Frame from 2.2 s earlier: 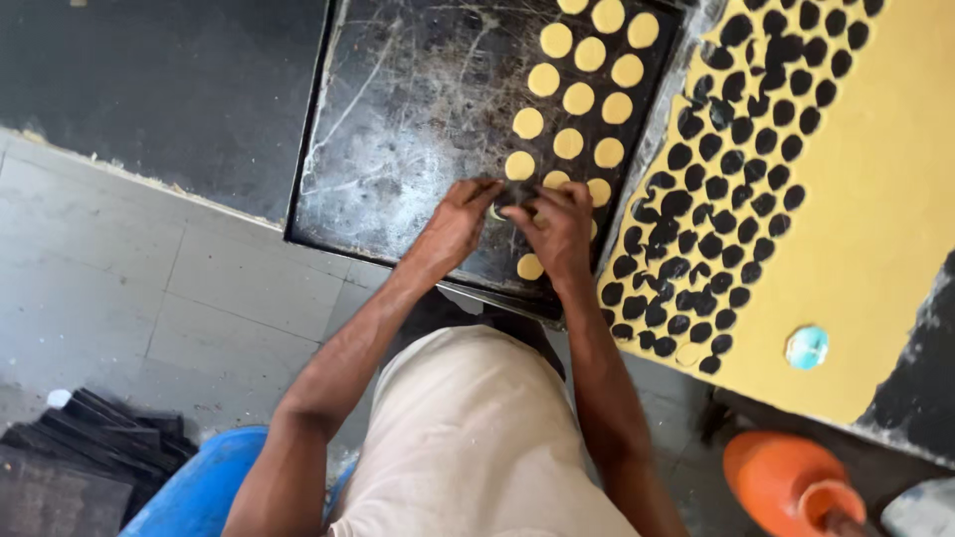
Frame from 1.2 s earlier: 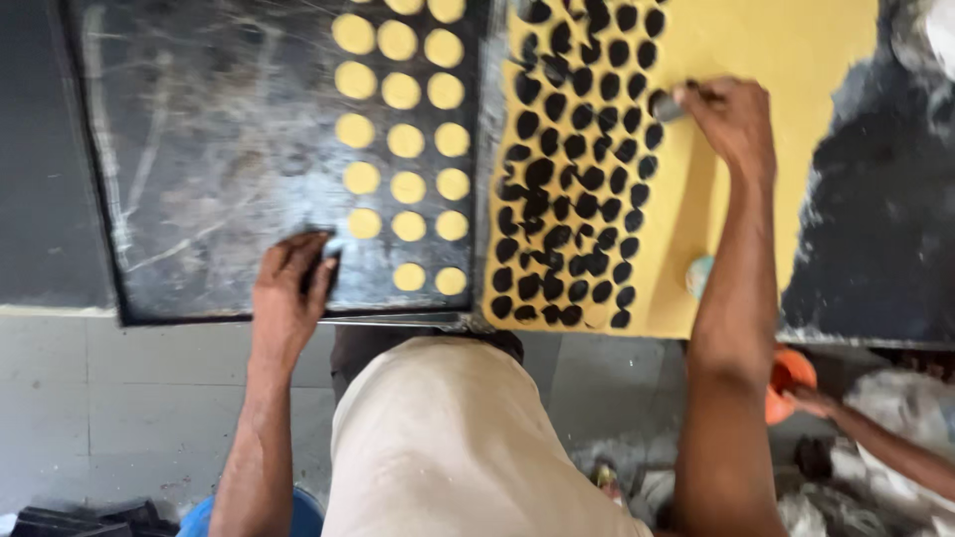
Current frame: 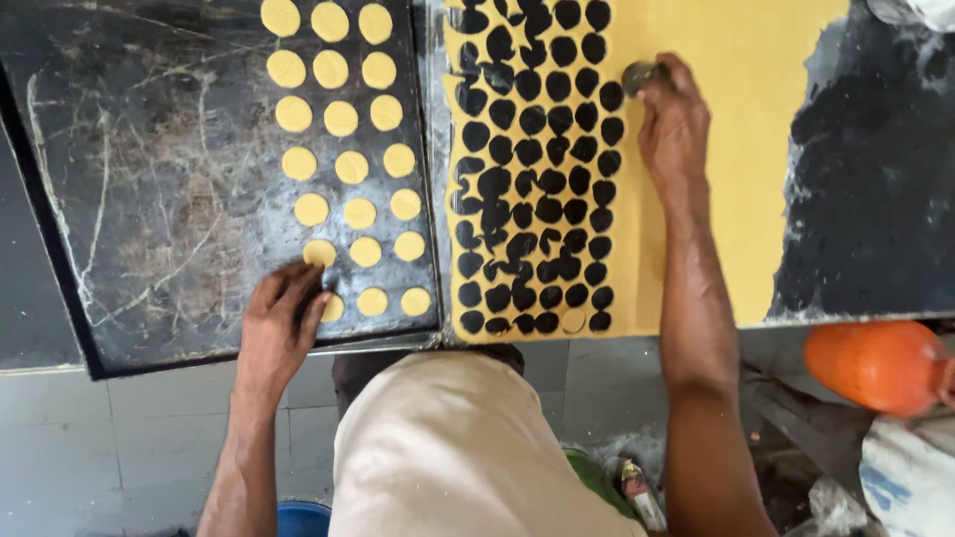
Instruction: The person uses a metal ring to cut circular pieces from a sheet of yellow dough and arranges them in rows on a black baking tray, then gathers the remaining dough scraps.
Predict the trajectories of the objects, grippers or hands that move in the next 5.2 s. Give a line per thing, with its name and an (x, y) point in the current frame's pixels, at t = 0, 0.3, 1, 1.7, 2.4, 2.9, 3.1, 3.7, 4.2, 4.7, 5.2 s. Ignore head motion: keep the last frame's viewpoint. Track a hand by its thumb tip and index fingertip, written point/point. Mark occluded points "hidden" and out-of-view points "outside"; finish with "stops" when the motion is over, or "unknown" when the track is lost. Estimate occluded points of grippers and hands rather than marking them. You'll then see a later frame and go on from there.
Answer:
metal ring cutter: (642, 78) (640, 57) outside (683, 19) (244, 64) (637, 36) outside (468, 59) (403, 105) outside (484, 63)
yellow dough disc: (328, 307) (348, 304) stops
yellow dough disc: hidden hidden hidden hidden hidden hidden hidden hidden (252, 146) (273, 102) (273, 102)
left hand: (325, 296)/(316, 266) (302, 294)/(293, 271) (230, 71)/(196, 29) (236, 53)/(219, 21) (235, 104)/(228, 57) (257, 87)/(223, 37) (251, 90)/(227, 55) (233, 147)/(222, 116) (259, 164)/(234, 121) (255, 166)/(233, 134) (237, 198)/(228, 173)
right hand: (657, 82)/(639, 89) (645, 44)/(642, 43) (236, 13)/(280, 20) (700, 20)/(684, 24) (231, 71)/(280, 61) (644, 52)/(629, 59) outside (450, 66)/(487, 61) (417, 107)/(422, 102) outside (486, 59)/(500, 51)

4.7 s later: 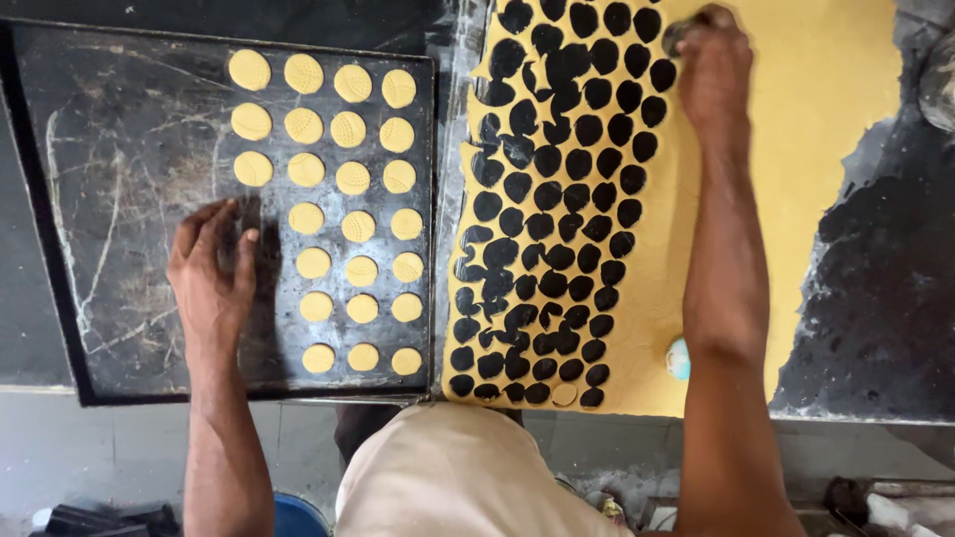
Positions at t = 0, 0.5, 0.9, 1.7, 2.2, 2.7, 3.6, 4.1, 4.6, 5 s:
metal ring cutter: (682, 36) (484, 145) (328, 201) (682, 7) (566, 147) outside (397, 220) (462, 298) (682, 367) (670, 343)
yellow dough disc: hidden hidden (258, 231) (290, 206) stops
left hand: (249, 237)/(230, 206) (230, 262)/(224, 237) (264, 244)/(244, 210) (240, 287)/(223, 264) (241, 290)/(232, 267) (258, 304)/(254, 284) (257, 291)/(256, 265) (320, 278)/(302, 239) (301, 286)/(288, 252) (289, 309)/(283, 283)
right hand: (701, 28)/(687, 35) (486, 142)/(500, 135) (329, 205)/(343, 196) outside (600, 142)/(592, 148) outside (404, 234)/(411, 227) (464, 311)/(473, 312) (680, 388)/(679, 378) (678, 341)/(682, 336)

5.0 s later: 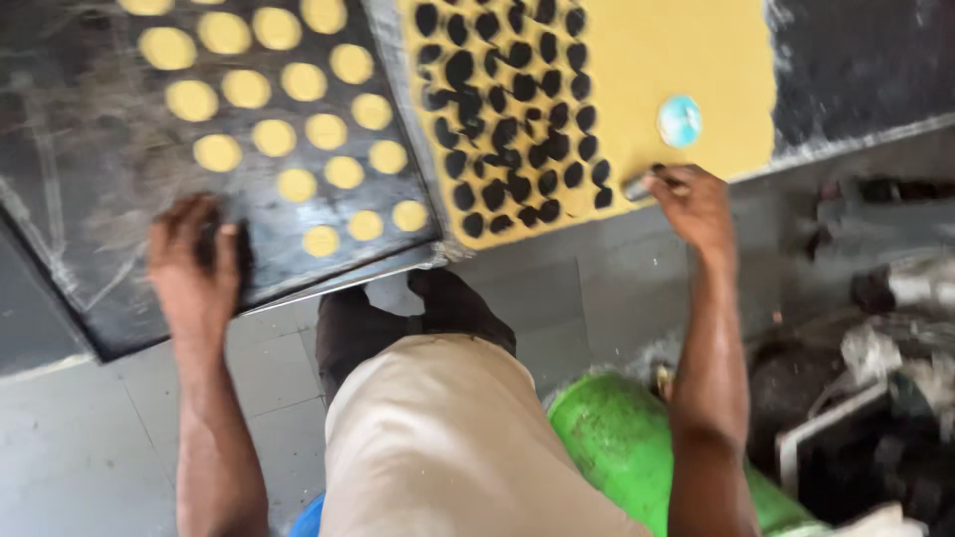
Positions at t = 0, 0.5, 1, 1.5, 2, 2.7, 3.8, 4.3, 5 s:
metal ring cutter: (643, 185) (496, 190) (644, 159) (547, 178) (341, 164) (617, 136) (495, 191) (618, 119) outside
yellow dough disc: hidden hidden hidden hidden hidden hidden (268, 246) (259, 253) (256, 300)
left hand: (228, 221)/(213, 194) (243, 225)/(235, 198) (255, 223)/(247, 199) (234, 239)/(224, 215) (256, 223)/(237, 181) (217, 217)/(195, 192) (277, 265)/(260, 224) (259, 255)/(248, 223) (100, 42)/outside
right hand: (650, 180)/(654, 175) (506, 202)/(507, 192) (648, 178)/(643, 168) (547, 173)/(562, 165) (326, 171)/(357, 170) (621, 145)/(619, 136) (509, 192)/(515, 187) (624, 121)/(620, 114) (136, 11)/outside

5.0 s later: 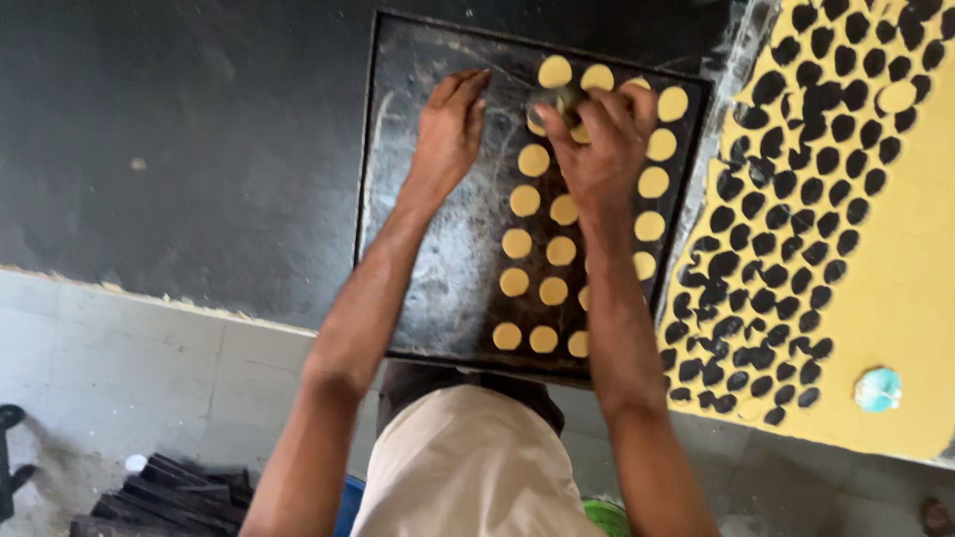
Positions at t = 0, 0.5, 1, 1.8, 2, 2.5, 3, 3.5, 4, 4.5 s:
metal ring cutter: (555, 107) (663, 277) (833, 317) (488, 125) (588, 166) (834, 327) (827, 289) (471, 149) (828, 305) (828, 256)
yellow dough disc: hidden (509, 64) (472, 60) stops
yellow dough disc: hidden hidden hidden hidden (464, 126) (450, 97) stops
yellow dough disc: hidden hidden hidden hidden hidden hidden hidden (449, 164) (431, 128) (434, 134)
left hand: (482, 108)/(487, 76) (508, 83)/(505, 39) (497, 149)/(500, 130) (444, 138)/(449, 102) (466, 145)/(460, 103) (438, 137)/(445, 101) (405, 166)/(406, 143) (432, 179)/(436, 143) (435, 158)/(429, 117) (395, 184)/(393, 162)
right hand: (541, 112)/(573, 112) (675, 282)/(679, 280) (828, 338)/(821, 327) (483, 137)/(508, 131) (587, 174)/(593, 173) (836, 341)/(832, 333) (824, 280)/(837, 277) (474, 166)/(492, 162) (817, 308)/(804, 308) (839, 252)/(847, 251)

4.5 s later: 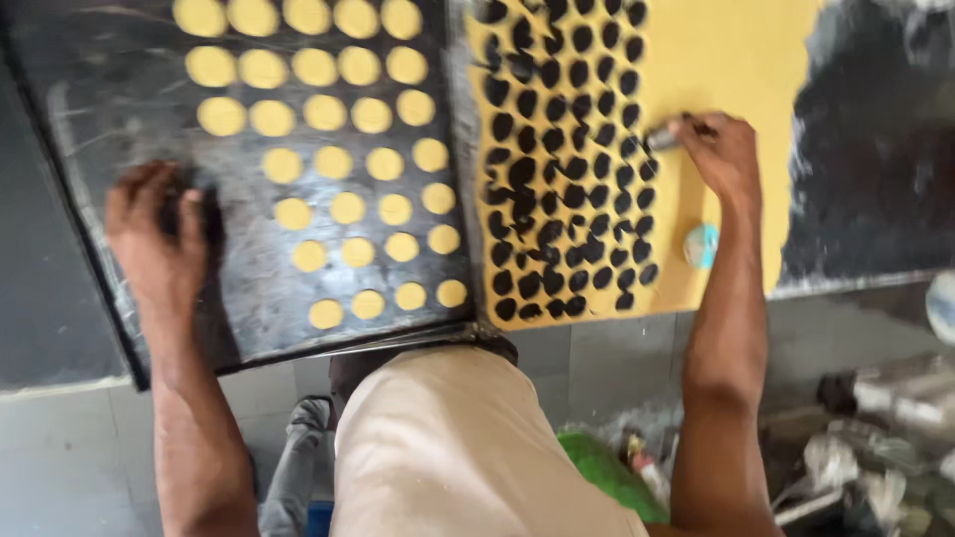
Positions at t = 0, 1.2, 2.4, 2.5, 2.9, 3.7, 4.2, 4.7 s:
metal ring cutter: (667, 136) (711, 127) (494, 183) (589, 159) (671, 82) (277, 268) (615, 155) (666, 52)
yellow dough disc: hidden (252, 174) (214, 196) stops
yellow dough disc: hidden hidden (257, 232) (246, 222) (226, 239) stops
yellow dough disc: hidden hidden hidden hidden hidden hidden (254, 261) (238, 289)
left hand: (194, 188)/(179, 164) (261, 206)/(243, 178) (276, 249)/(238, 211) (252, 244)/(219, 210) (245, 265)/(226, 244) (266, 295)/(257, 263) (269, 281)/(240, 246) (244, 309)/(228, 291)
right hand: (673, 128)/(682, 125) (716, 140)/(701, 140) (503, 193)/(507, 188) (588, 176)/(585, 172) (688, 85)/(678, 82) (287, 283)/(311, 265) (620, 169)/(607, 168) (670, 39)/(670, 44)

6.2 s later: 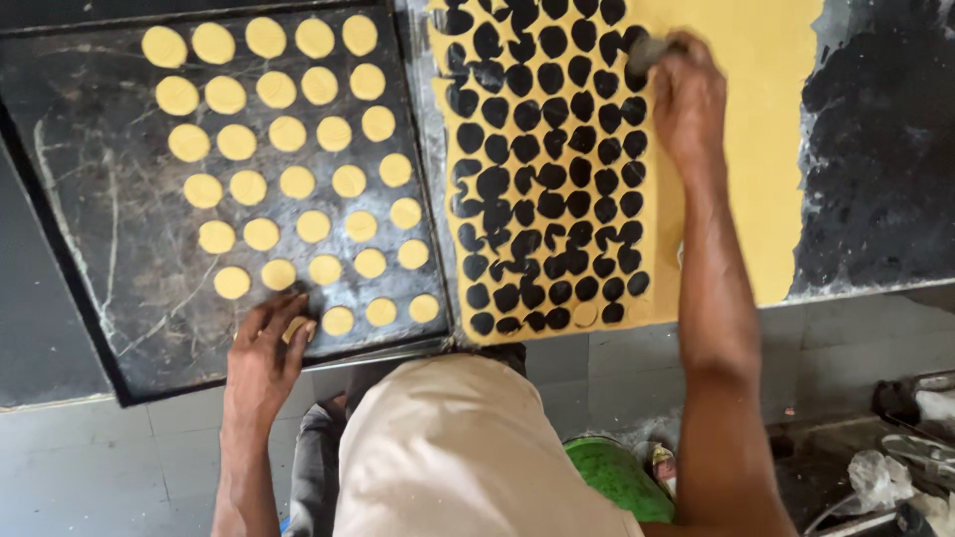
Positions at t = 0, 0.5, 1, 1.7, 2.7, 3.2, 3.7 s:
metal ring cutter: (646, 57) outside (208, 106) (605, 47) (422, 100) outside hidden
yellow dough disc: hidden (257, 336) (255, 360) stops
yellow dough disc: hidden hidden hidden (97, 64) (117, 59) stops
left hand: (304, 330)/(299, 298) (258, 344)/(247, 320) (93, 209)/(82, 191) (126, 103)/(81, 66) (118, 123)/(100, 93) (135, 227)/(128, 215) (171, 291)/(166, 276)
right hand: (653, 64)/(645, 66) outside (203, 124)/(218, 94) (605, 59)/(593, 59) (442, 87)/(445, 89) outside unknown

